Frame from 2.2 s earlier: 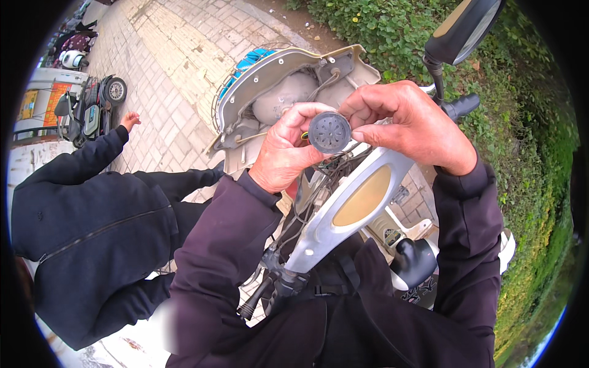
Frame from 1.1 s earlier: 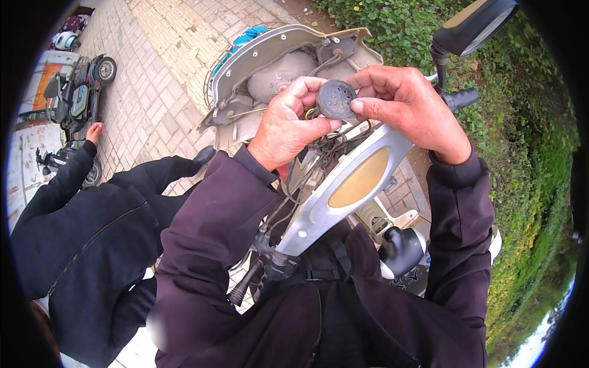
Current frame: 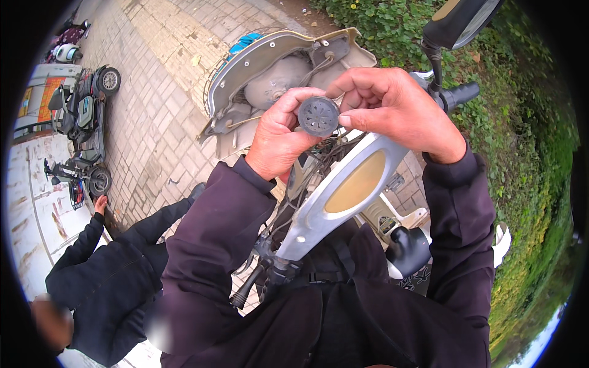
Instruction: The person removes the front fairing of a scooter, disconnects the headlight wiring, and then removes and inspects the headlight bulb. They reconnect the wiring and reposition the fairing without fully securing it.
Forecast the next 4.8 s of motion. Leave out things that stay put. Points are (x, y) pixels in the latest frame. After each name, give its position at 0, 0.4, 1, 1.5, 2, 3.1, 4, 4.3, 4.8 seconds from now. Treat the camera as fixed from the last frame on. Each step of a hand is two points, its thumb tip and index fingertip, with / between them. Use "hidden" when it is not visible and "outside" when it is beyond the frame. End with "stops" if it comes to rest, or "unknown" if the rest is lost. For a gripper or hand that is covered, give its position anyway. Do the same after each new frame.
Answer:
round black buzzer with wires: (318, 117) (325, 113) (331, 108) (331, 102) (345, 96) hidden (339, 85) (342, 88) (344, 89)
left hand: (328, 135)/(324, 96) (327, 130)/(329, 94) (328, 126)/(329, 91) (323, 119)/(320, 81) (312, 114)/(318, 100) (295, 259)/(262, 261) (301, 260)/(268, 261) stops
right hand: (343, 120)/(333, 101) (346, 115)/(329, 97) (352, 109)/(334, 95) (337, 105)/(349, 98) (357, 96)/(363, 93) (344, 81)/(355, 83) (346, 89)/(348, 74) (348, 92)/(347, 78) (351, 90)/(350, 84)

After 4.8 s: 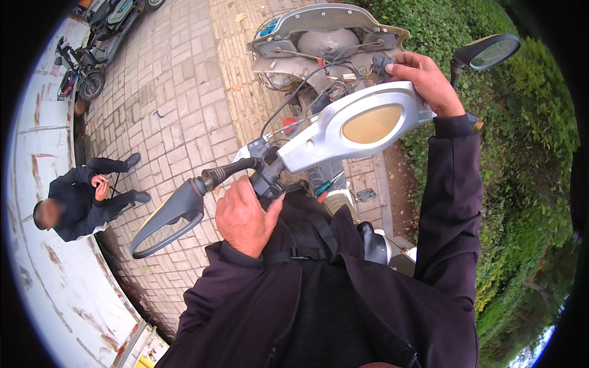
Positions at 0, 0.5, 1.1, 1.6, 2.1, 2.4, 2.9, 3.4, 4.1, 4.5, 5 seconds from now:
round black buzzer with wires: (382, 66) (384, 70) (389, 65) (395, 66) (402, 68) (403, 68) (402, 68) (401, 68) (399, 68) (388, 69) (387, 70)
left hand: (280, 198)/(249, 179) (283, 197)/(251, 179) (286, 195)/(255, 178) (289, 198)/(257, 179) (292, 203)/(264, 178) (298, 201)/(270, 176) (293, 201)/(266, 176) (295, 202)/(266, 174) (294, 200)/(264, 174) (284, 200)/(252, 178) (284, 199)/(252, 178)
right hand: (388, 67)/(386, 67) (392, 71)/(391, 71) (399, 64)/(393, 62) (402, 68)/(398, 65) (410, 68)/(405, 67) (411, 67)/(407, 67) (410, 67)/(405, 66) (409, 68)/(404, 66) (405, 68)/(399, 67) (393, 70)/(391, 69) (393, 70)/(391, 71)

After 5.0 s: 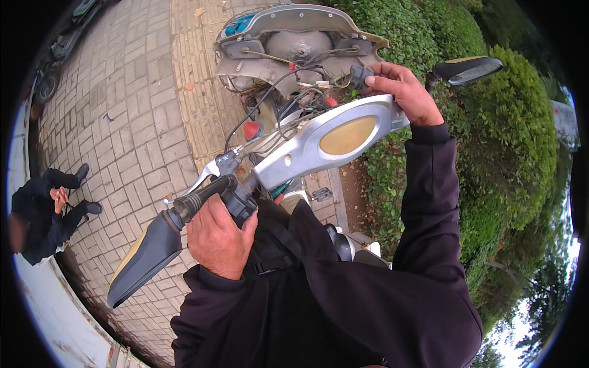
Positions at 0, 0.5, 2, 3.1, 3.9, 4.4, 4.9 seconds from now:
round black buzzer with wires: (361, 78) (359, 77) (359, 73) (357, 75) (347, 71) (327, 61) (317, 59)
left hand: (251, 213)/(218, 194) (250, 213)/(218, 194) (250, 215)/(215, 191) (251, 213)/(215, 190) (249, 211)/(213, 192) (241, 206)/(211, 194) (243, 205)/(212, 198)
right hand: (368, 79)/(364, 78) (366, 78)/(362, 75) (367, 78)/(360, 67) (365, 79)/(358, 67) (355, 80)/(348, 64) (336, 76)/(332, 51) (325, 57)/(322, 52)

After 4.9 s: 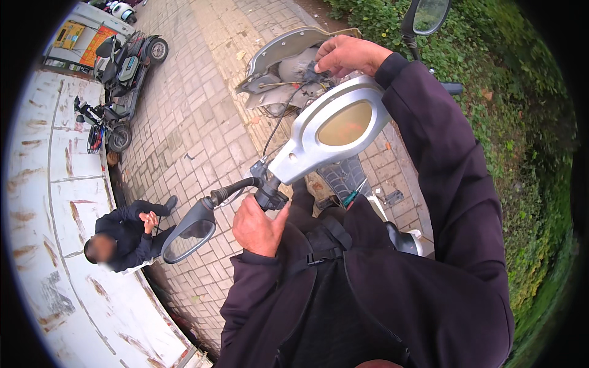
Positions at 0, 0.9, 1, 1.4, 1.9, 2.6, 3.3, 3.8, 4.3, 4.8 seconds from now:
round black buzzer with wires: (315, 72) (313, 75) (313, 75) (309, 74) (310, 80) (308, 88) (319, 88) (318, 89) (312, 90) (309, 87)
left hand: (286, 205)/(258, 200) (287, 205)/(259, 200) (287, 206)/(259, 200) (291, 237)/(260, 210) (273, 106)/(274, 85) (309, 103)/(312, 82) stops
right hand: (317, 69)/(319, 64) (314, 70)/(316, 63) (314, 70)/(315, 63) (313, 73)/(310, 62) (316, 89)/(309, 68) (320, 80)/(314, 76) (315, 79)/(319, 77) (316, 70)/(322, 79) (315, 71)/(319, 78) (317, 69)/(316, 75)

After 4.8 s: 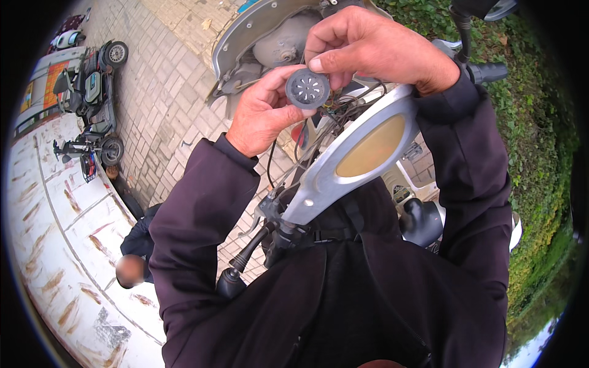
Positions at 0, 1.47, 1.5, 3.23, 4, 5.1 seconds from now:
round black buzzer with wires: (307, 89) (314, 79) (313, 78) (328, 80) (320, 83) (321, 71)
left hand: (312, 110)/(310, 70) (329, 95)/(323, 83) (329, 96)/(323, 81) (339, 102)/(322, 70) (323, 110)/(320, 65) (335, 92)/(317, 60)
right hand: (315, 64)/(314, 72) (329, 85)/(323, 69) (328, 85)/(324, 69) (328, 84)/(341, 75) (331, 71)/(330, 70) (332, 77)/(331, 68)

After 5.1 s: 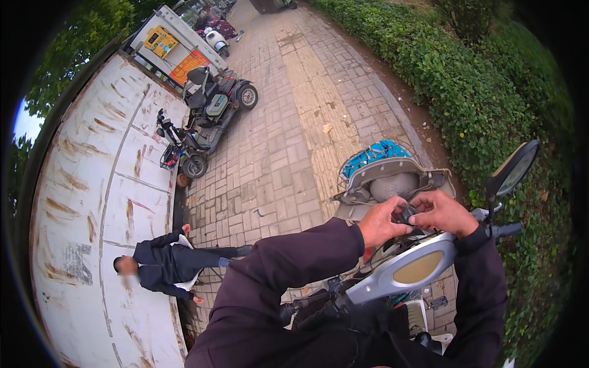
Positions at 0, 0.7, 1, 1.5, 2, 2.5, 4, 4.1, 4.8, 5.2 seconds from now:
round black buzzer with wires: (407, 214) (412, 205) (412, 201) (413, 200) (412, 200) (412, 200) (439, 196) (441, 197) (439, 201) (432, 197)
left hand: (409, 230)/(406, 206) (395, 215)/(403, 202) (400, 208)/(401, 196) (401, 205)/(402, 197) (401, 202)/(402, 196) (401, 202)/(401, 194) (399, 226)/(405, 221) (400, 226)/(405, 222) (398, 226)/(402, 222) (403, 229)/(403, 227)
right hand: (412, 220)/(413, 214) (420, 195)/(413, 196) (420, 190)/(417, 201) (420, 190)/(415, 199) (420, 189)/(415, 199) (420, 187)/(415, 199) (442, 185)/(441, 183) (442, 188)/(444, 185) (439, 193)/(442, 189) (437, 186)/(435, 186)

